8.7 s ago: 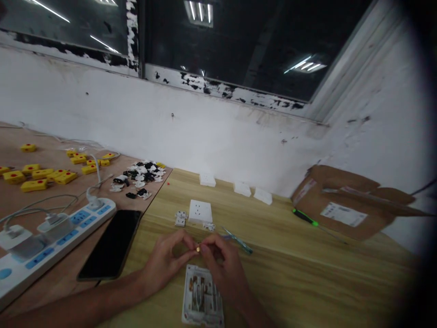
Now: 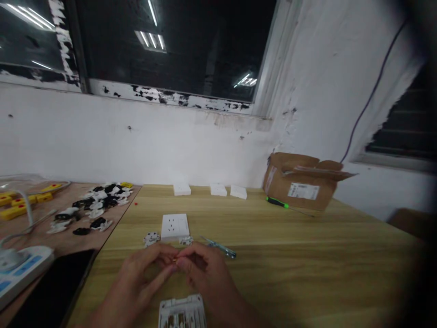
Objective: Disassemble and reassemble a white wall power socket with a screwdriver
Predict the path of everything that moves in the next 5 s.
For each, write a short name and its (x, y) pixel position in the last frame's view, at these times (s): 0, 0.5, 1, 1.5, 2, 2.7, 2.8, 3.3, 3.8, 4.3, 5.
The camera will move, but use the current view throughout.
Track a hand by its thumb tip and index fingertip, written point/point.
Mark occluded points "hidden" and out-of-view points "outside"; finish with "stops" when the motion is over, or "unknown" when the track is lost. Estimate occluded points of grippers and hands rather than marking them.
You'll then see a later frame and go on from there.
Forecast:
small brass contact piece: (175, 261) (169, 260) (169, 264) (169, 263) (167, 265) (169, 263) (173, 263) (179, 270) (181, 269) (182, 268) (172, 267)
left hand: (176, 268)/(180, 259) (165, 265)/(171, 261) (167, 262)/(172, 264) (166, 264)/(171, 268) (165, 266)/(169, 272) (171, 265)/(176, 262) (172, 265)/(177, 254) (180, 270)/(185, 271) (180, 272)/(185, 269) (172, 287)/(185, 274) (162, 280)/(178, 275)
right hand: (178, 261)/(177, 265) (172, 259)/(170, 266) (179, 267)/(172, 268) (176, 261)/(174, 260) (173, 263)/(171, 269) (173, 262)/(174, 266) (176, 259)/(176, 263) (195, 241)/(194, 245) (194, 244)/(193, 247) (193, 244)/(192, 246) (189, 251)/(187, 254)

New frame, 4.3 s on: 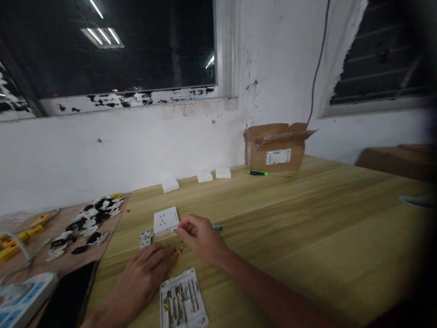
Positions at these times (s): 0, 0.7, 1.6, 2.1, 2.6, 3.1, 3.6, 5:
small brass contact piece: (175, 252) (165, 254) (161, 252) (163, 253) (161, 255) (160, 254) stops
left hand: (168, 269)/(179, 256) (158, 267)/(172, 259) (155, 257)/(160, 255) (155, 260)/(163, 254) (156, 263)/(166, 257) (158, 260)/(165, 256) (153, 268)/(159, 260) (158, 257)/(162, 258)
right hand: (178, 230)/(178, 232) (175, 237)/(174, 240) (169, 250)/(170, 254) (168, 251)/(167, 255) (166, 255)/(165, 260) (167, 255)/(163, 260) (164, 253)/(163, 261) (161, 252)/(159, 256)

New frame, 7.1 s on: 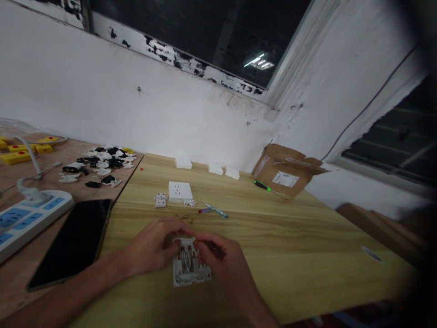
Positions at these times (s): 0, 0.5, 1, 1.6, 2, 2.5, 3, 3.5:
small brass contact piece: (195, 242) (189, 252) (185, 259) (182, 257) (185, 256) (184, 260) (186, 257) (190, 261)
left hand: (176, 243)/(193, 236) (180, 250)/(195, 248) (178, 251)/(192, 249) (173, 258)/(189, 249) (172, 258)/(189, 248) (178, 255)/(192, 247) (181, 252)/(192, 248) (177, 252)/(192, 246)
right hand: (198, 243)/(192, 241) (196, 254)/(190, 253) (191, 258)/(186, 257) (188, 256)/(184, 259) (192, 255)/(186, 254) (201, 269)/(181, 262) (206, 272)/(183, 256) (215, 219)/(202, 213)

